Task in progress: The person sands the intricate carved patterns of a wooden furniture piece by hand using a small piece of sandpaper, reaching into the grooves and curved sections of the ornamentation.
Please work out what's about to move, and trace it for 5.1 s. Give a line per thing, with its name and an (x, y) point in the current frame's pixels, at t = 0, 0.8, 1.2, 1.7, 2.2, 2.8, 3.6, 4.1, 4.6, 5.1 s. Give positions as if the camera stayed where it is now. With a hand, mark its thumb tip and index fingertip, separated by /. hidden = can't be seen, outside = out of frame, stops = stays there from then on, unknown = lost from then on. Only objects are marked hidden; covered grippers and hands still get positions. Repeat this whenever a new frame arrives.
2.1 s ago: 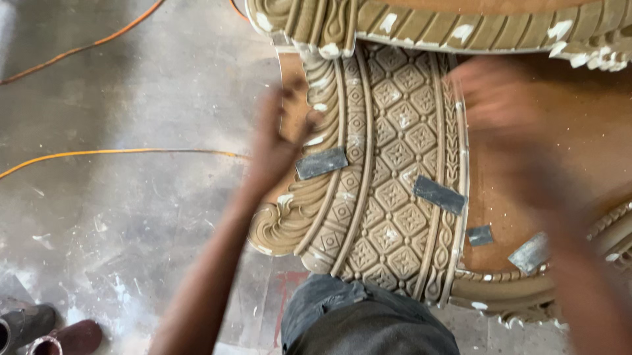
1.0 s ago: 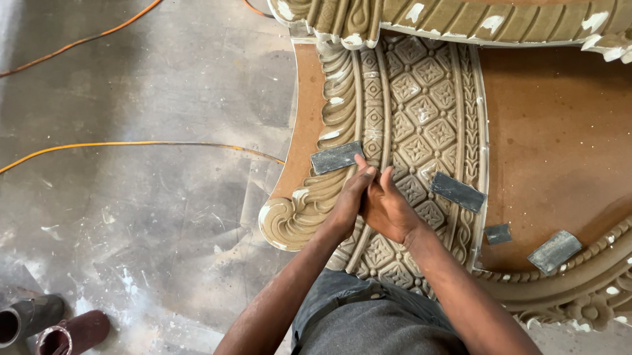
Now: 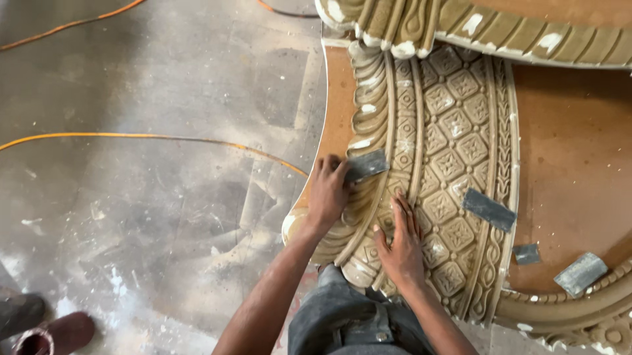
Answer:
small gray sandpaper piece: (364, 166) (403, 122) (383, 97) (386, 89) (389, 91) (388, 90) (387, 89) (383, 91) (372, 102) (360, 113)
left hand: (345, 181)/(350, 162) (371, 162)/(387, 137) (352, 118)/(335, 96) (353, 119)/(337, 98) (352, 121)/(337, 103) (352, 123)/(337, 108) stops
right hand: (374, 227)/(394, 195) (402, 114)/(412, 92) (400, 101)/(384, 89) (394, 93)/(389, 83) (391, 100)/(382, 81) (381, 117)/(373, 94) (398, 85)/(394, 88) (387, 91)/(384, 84) (382, 104)/(381, 107) (359, 119)/(360, 112)

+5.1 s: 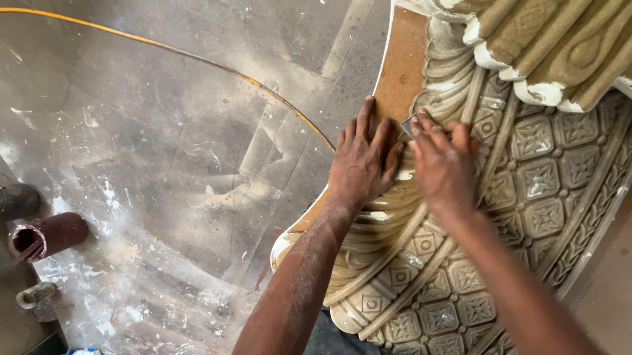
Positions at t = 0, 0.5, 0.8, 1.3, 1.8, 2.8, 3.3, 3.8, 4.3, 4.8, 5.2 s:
small gray sandpaper piece: (413, 124) (447, 123) (424, 124) (437, 113) (418, 115) (457, 112) (460, 101) (428, 120) (453, 123) (438, 119) (419, 130)
left hand: (398, 147)/(385, 118) (399, 148)/(387, 120) (400, 144)/(388, 116) (401, 147)/(387, 117) (398, 146)/(386, 119) (401, 148)/(389, 120) (397, 152)/(391, 122) (382, 121)/(388, 104) (382, 122)/(389, 106) (378, 126)/(384, 108) (382, 122)/(385, 110)
right hand: (410, 141)/(414, 128) (459, 130)/(447, 125) (442, 135)/(430, 122) (441, 120)/(440, 118) (427, 124)/(419, 114) (452, 124)/(458, 109) (445, 121)/(448, 112) (411, 139)/(436, 118) (443, 141)/(460, 123) (425, 140)/(440, 117) (413, 155)/(420, 116)

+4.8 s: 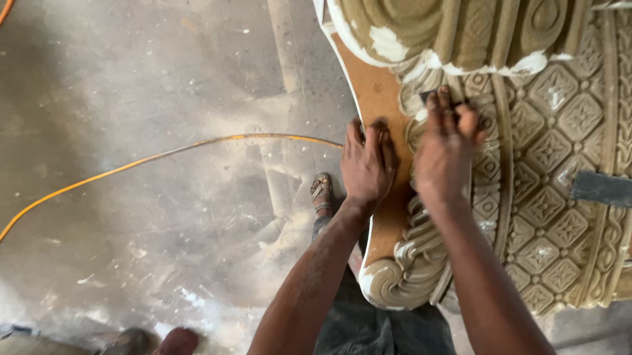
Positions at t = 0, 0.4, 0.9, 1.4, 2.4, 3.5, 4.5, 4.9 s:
small gray sandpaper piece: (432, 98) (422, 121) (424, 112) (423, 125) (432, 104) (435, 129) (406, 100) (450, 81)
left hand: (385, 140)/(379, 122) (386, 137)/(382, 125) (384, 137)/(381, 123) (387, 132)/(383, 120) (386, 135)/(383, 123) (406, 146)/(439, 120) (392, 136)/(418, 138) (423, 103)/(456, 99)
right hand: (431, 121)/(432, 95) (430, 143)/(416, 111) (439, 142)/(427, 109) (442, 151)/(415, 117) (431, 147)/(436, 105) (476, 164)/(487, 137) (511, 148)/(527, 126) (514, 146)/(532, 126)

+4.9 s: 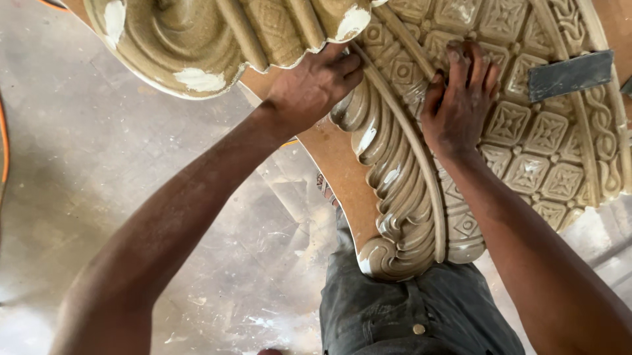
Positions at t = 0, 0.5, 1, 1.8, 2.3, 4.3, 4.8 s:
small gray sandpaper piece: (346, 51) (357, 51) (335, 52) (341, 50) (314, 64) (316, 64) (316, 68)
left hand: (332, 84)/(361, 65) (330, 84)/(350, 74) (319, 83)/(342, 76) (333, 116)/(335, 113) (318, 126)/(335, 124) (318, 97)/(330, 83) (321, 112)/(337, 105)

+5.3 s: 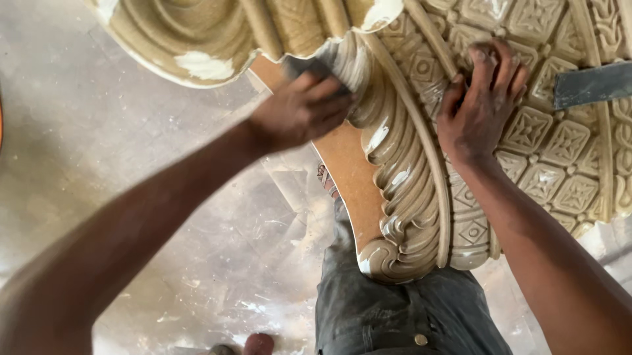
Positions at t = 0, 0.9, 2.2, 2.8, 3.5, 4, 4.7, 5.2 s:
small gray sandpaper piece: (312, 72) (337, 46) (349, 42) (305, 92) (339, 111) (363, 124) (354, 116) (341, 138)
left hand: (334, 103)/(352, 97) (345, 88)/(363, 77) (342, 59)/(368, 44) (346, 107)/(367, 96) (376, 136)/(380, 98) (372, 154)/(364, 121) (379, 140)/(378, 108) (382, 136)/(389, 92)

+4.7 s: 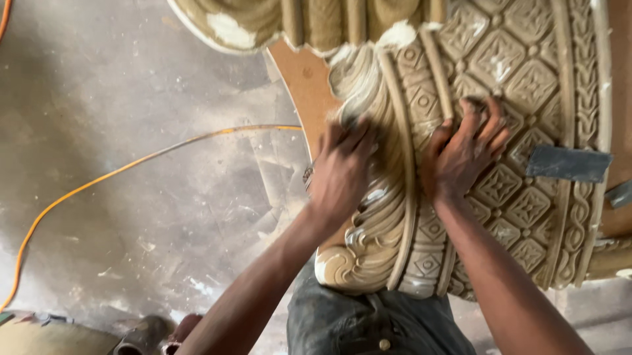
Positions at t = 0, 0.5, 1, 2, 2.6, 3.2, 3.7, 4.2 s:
small gray sandpaper piece: (351, 126) (333, 143) (339, 132) (309, 168) (313, 151) (301, 107) (330, 88) (305, 146)
left hand: (366, 155)/(373, 125) (370, 153)/(387, 115) (383, 142)/(389, 103) (346, 159)/(362, 133) (355, 156)/(361, 135) (340, 137)/(353, 131) (329, 131)/(351, 128) (347, 149)/(368, 131)

